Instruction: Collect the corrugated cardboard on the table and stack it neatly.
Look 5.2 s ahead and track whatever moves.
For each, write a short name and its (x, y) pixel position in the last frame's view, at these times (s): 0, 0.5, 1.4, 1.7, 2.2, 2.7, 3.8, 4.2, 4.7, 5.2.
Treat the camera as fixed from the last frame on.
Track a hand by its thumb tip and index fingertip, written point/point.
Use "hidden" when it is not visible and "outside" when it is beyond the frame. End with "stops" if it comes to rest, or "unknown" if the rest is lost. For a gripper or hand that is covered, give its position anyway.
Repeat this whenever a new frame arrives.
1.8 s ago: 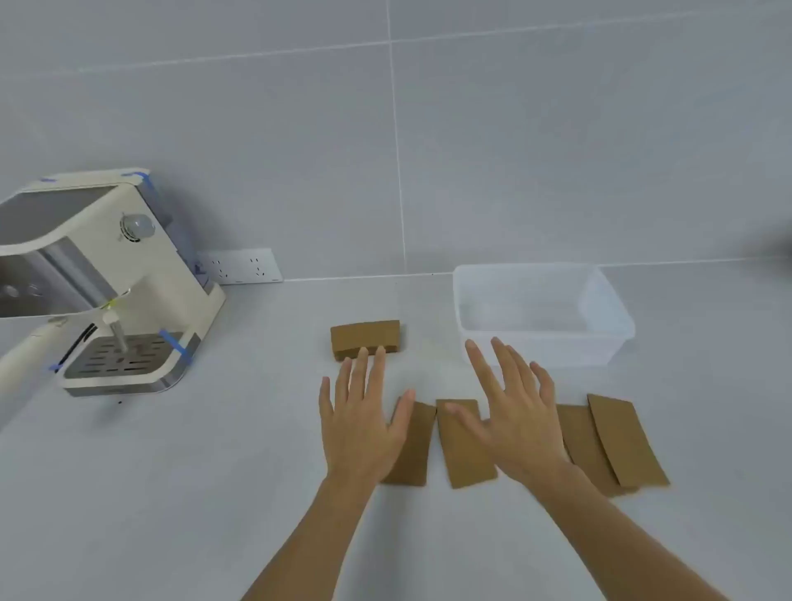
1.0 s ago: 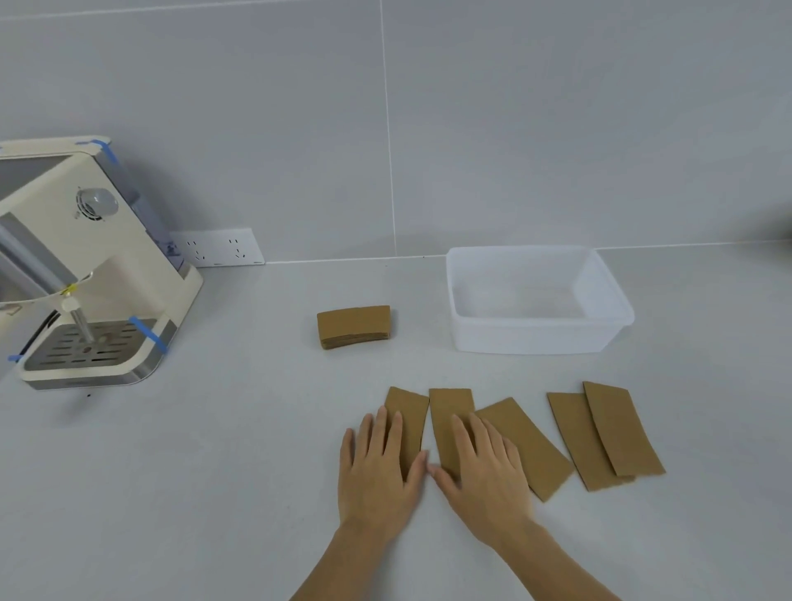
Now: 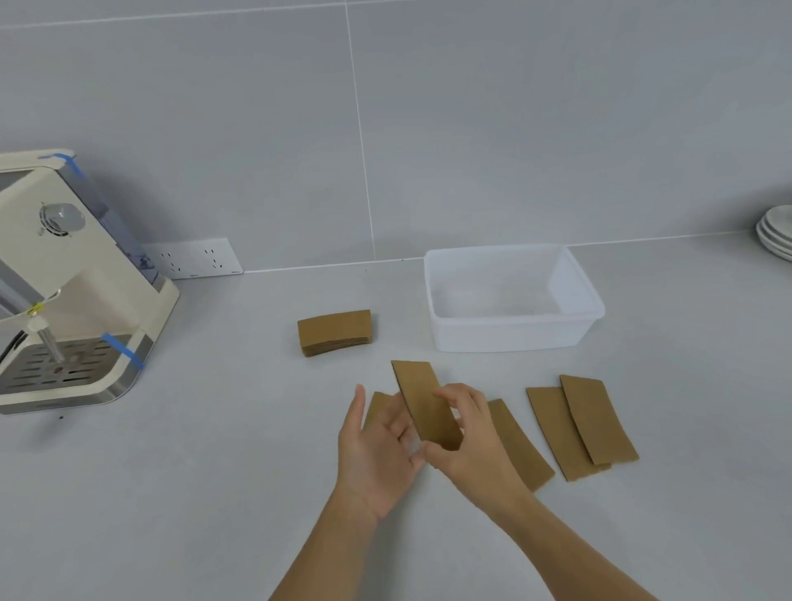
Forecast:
brown corrugated cardboard sleeve: (426, 405) (425, 452) (438, 462) (461, 459) hidden hidden hidden hidden hidden hidden
brown corrugated cardboard sleeve: (517, 446) (517, 446) (506, 432) (483, 421) (480, 451) (510, 456) (511, 437) hidden hidden hidden
brown corrugated cardboard sleeve: (599, 420) (599, 420) (599, 420) (599, 420) (599, 420) (599, 420) (525, 404) (502, 434) (495, 443) (490, 445)
left hand: (372, 382)/(419, 390) (412, 398)/(444, 406) (418, 403)/(447, 411) (446, 396)/(484, 405) (473, 401)/(499, 411) (496, 397)/(515, 407) (500, 377)/(531, 390) (499, 387)/(509, 394) (484, 389)/(495, 399) (479, 390)/(489, 399)
right hand: (420, 442)/(428, 389) (419, 482)/(414, 438) (497, 439)/(510, 425) (472, 426)/(487, 414) (465, 458)/(475, 429) (534, 416)/(535, 403) (521, 417)/(532, 391) (499, 447)/(500, 418) (559, 405)/(583, 386) (562, 432)/(577, 418)

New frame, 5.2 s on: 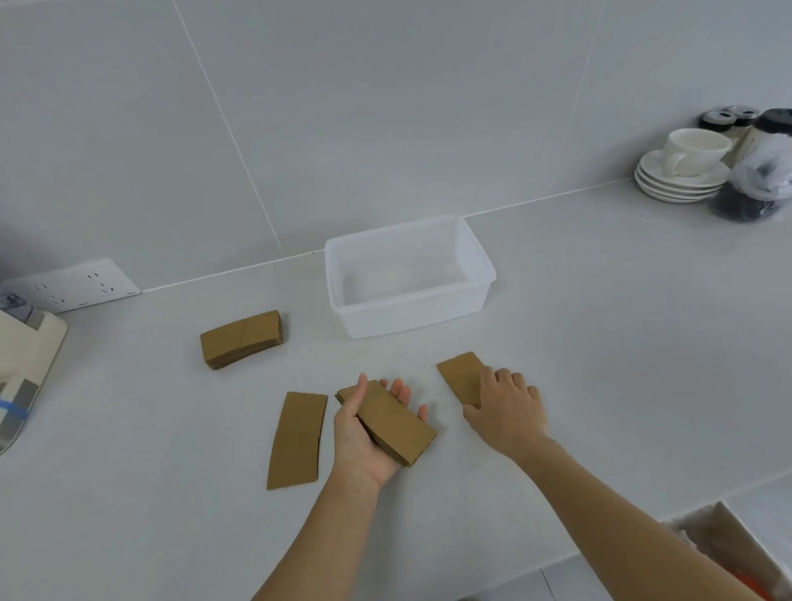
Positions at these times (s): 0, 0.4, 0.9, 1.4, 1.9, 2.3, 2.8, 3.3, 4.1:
brown corrugated cardboard sleeve: (394, 424) (370, 424) hidden hidden hidden hidden hidden hidden hidden
brown corrugated cardboard sleeve: (468, 384) (411, 364) (310, 465) (256, 488) (186, 539) (176, 550) (198, 489) hidden hidden
brown corrugated cardboard sleeve: (297, 440) (297, 440) (297, 440) (297, 440) (293, 433) (303, 422) (234, 392) (226, 447) (253, 475)
left hand: (376, 372)/(393, 379) (337, 367)/(370, 372) (298, 407)/(338, 403) (254, 432)/(266, 436) (177, 486)/(189, 487) (163, 497)/(178, 495) (170, 437)/(211, 429) (197, 419)/(240, 408) (268, 451)/(275, 419)
right hand: (469, 396)/(483, 380) (408, 370)/(424, 357) (316, 465)/(318, 431) (291, 418)/(310, 394) (258, 444)/(309, 384) (289, 442)/(307, 401) (219, 420)/(229, 364) (217, 473)/(225, 433) (248, 411)/(237, 399)

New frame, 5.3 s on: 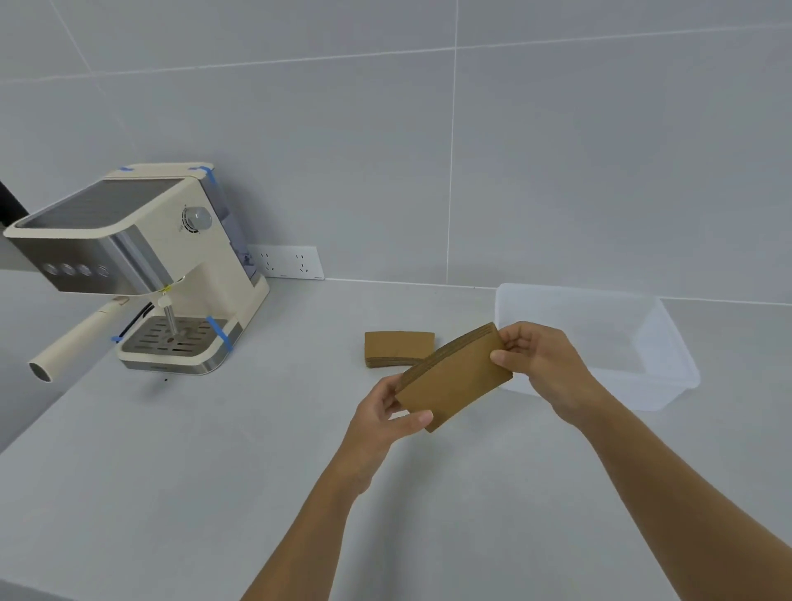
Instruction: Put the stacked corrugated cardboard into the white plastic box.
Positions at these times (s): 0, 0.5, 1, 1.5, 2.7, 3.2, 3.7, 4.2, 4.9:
brown corrugated cardboard sleeve: (454, 378) (459, 368) (428, 368) (396, 309) hidden hidden hidden hidden hidden
left hand: (431, 413)/(422, 375) (419, 386)/(419, 373) (390, 378)/(394, 376) (360, 312)/(363, 311) (386, 327)/(366, 338) (388, 341)/(373, 328) (389, 369)/(365, 336) (360, 322)/(374, 329) (363, 336)/(373, 328)
right hand: (489, 356)/(488, 347) (493, 360)/(490, 352) (462, 357)/(464, 360) (426, 304)/(431, 308) (408, 334)/(429, 342) (411, 341)/(415, 330) (403, 362)/(413, 338) (416, 318)/(412, 330) (422, 330)/(412, 334)

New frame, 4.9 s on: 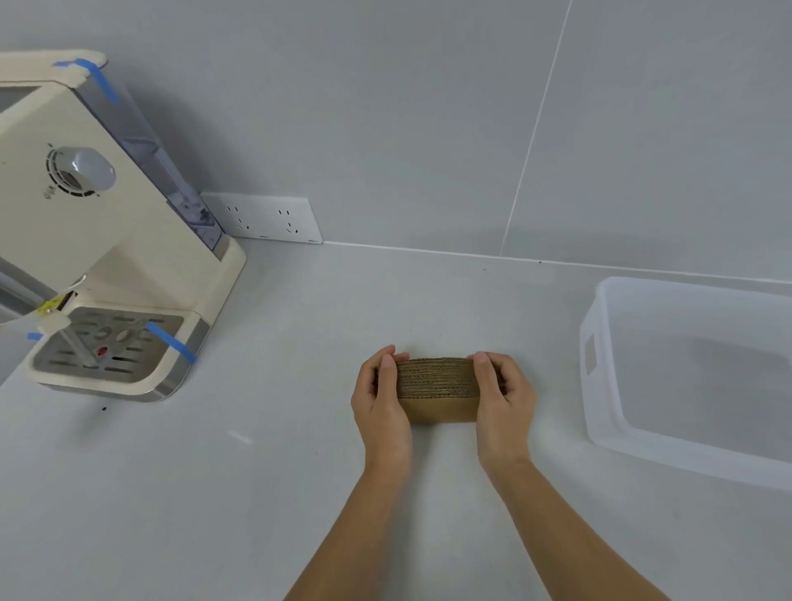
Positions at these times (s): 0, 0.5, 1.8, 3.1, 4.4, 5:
stack of brown cardboard sleeves: (438, 390) (441, 393) (445, 394) (556, 319) (704, 343) (707, 343)
left hand: (386, 358)/(402, 347) (393, 361)/(411, 370) (402, 418)/(393, 379) (481, 329)/(474, 297) (661, 323)/(641, 333) (666, 323)/(652, 338)
right hand: (478, 352)/(464, 362) (486, 353)/(475, 378) (472, 396)/(482, 349) (626, 336)/(635, 287) (756, 352)/(744, 350) (757, 340)/(741, 350)

